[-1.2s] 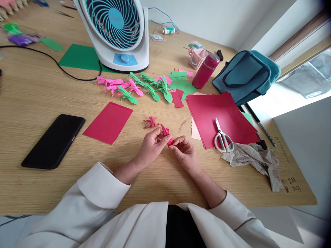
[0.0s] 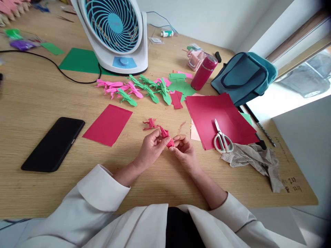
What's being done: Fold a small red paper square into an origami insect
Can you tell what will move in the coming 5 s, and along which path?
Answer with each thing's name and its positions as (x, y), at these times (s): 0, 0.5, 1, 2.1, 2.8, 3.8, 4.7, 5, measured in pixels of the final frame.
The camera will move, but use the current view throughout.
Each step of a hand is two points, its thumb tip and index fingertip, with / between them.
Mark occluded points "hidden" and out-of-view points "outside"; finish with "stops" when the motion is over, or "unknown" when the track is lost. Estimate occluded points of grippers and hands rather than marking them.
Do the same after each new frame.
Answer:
folded red origami paper: (168, 138) (169, 138) (170, 143) (170, 149) (167, 154) (167, 151) (177, 146) (176, 146)
left hand: (172, 137)/(167, 141) (173, 139)/(168, 140) (174, 145)/(174, 145) (176, 150)/(171, 154) (168, 155)/(166, 159) (166, 155)/(165, 158) (180, 146)/(175, 147) (175, 145)/(175, 145)
right hand: (170, 147)/(174, 140) (176, 142)/(177, 144) (177, 143)/(180, 145) (177, 146)/(174, 147) (172, 155)/(173, 158) (171, 157)/(170, 156) (179, 144)/(179, 145) (178, 143)/(179, 146)

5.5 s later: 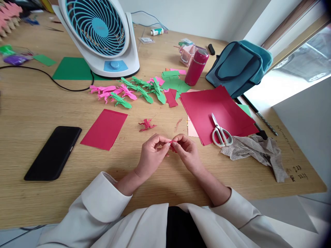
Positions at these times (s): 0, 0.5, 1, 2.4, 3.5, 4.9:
left hand: (171, 144)/(171, 144) (171, 143)/(169, 145) (169, 139)/(169, 142) (168, 142)/(167, 143) (167, 141)/(168, 138) (170, 145)/(170, 143)
right hand: (172, 142)/(174, 144) (171, 143)/(173, 144) (171, 142)/(172, 143) (169, 145)/(170, 143) (173, 144)/(174, 139) (179, 138)/(180, 133)

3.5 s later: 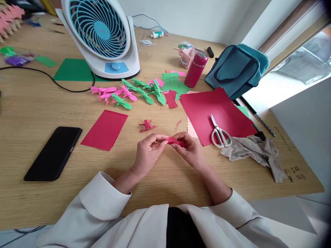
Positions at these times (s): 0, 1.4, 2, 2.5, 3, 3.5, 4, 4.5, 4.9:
folded red origami paper: (173, 141) (174, 140) (174, 142) (172, 143) (171, 146) (170, 154) (171, 153) (171, 154) (164, 155)
left hand: (168, 142)/(168, 139) (170, 146)/(170, 143) (171, 145)/(168, 146) (168, 145)/(169, 146) (167, 148)/(167, 150) (167, 160)/(171, 155) (168, 159)/(171, 156) (168, 167)/(172, 156) (168, 171)/(171, 154)
right hand: (173, 145)/(174, 140) (179, 139)/(180, 134) (172, 146)/(174, 138) (174, 144)/(174, 142) (171, 144)/(172, 146) (174, 152)/(172, 154) (176, 153)/(173, 155) (175, 153)/(172, 156) (175, 156)/(167, 153)

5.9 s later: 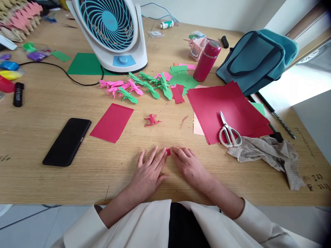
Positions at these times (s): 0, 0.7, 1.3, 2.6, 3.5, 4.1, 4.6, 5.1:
folded red origami paper: (168, 152) (169, 151) (175, 151) stops
left hand: (167, 173)/(168, 154) (170, 173)/(168, 152) (175, 175)/(173, 152) stops
right hand: (176, 162)/(169, 151) (174, 163)/(168, 152) (187, 151)/(178, 147) (184, 150)/(187, 155) (184, 150)/(185, 150) (183, 149)/(188, 150) (182, 151)/(183, 150) (178, 152)/(176, 151)

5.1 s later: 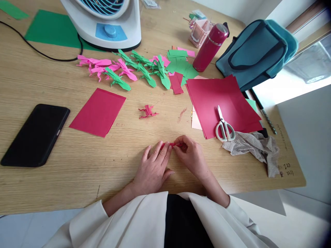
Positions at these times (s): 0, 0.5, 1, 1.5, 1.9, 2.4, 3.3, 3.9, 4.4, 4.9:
right hand: (176, 147)/(174, 146) (179, 145)/(177, 145) (176, 145)/(177, 147) (175, 144)/(177, 146) (177, 147)/(176, 148) (177, 149)/(175, 150) (178, 148)/(176, 151) (177, 152)/(173, 153) (177, 159)/(170, 155) (179, 163)/(170, 154)

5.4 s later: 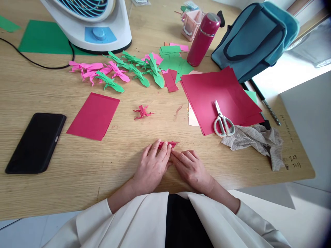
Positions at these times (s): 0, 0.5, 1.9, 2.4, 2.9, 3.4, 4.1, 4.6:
folded red origami paper: (171, 144) (172, 144) (168, 146) (166, 154) (168, 151) (168, 149) stops
left hand: (170, 159)/(171, 146) (169, 162)/(171, 147) (164, 159)/(168, 154) (160, 157)/(166, 157) (163, 165)/(169, 156) (159, 149)/(166, 144) (164, 144)/(162, 145) (167, 147)/(165, 148)
right hand: (177, 165)/(168, 157) (178, 167)/(169, 160) (184, 170)/(177, 165) (170, 158)/(164, 149) (174, 159)/(166, 155) stops

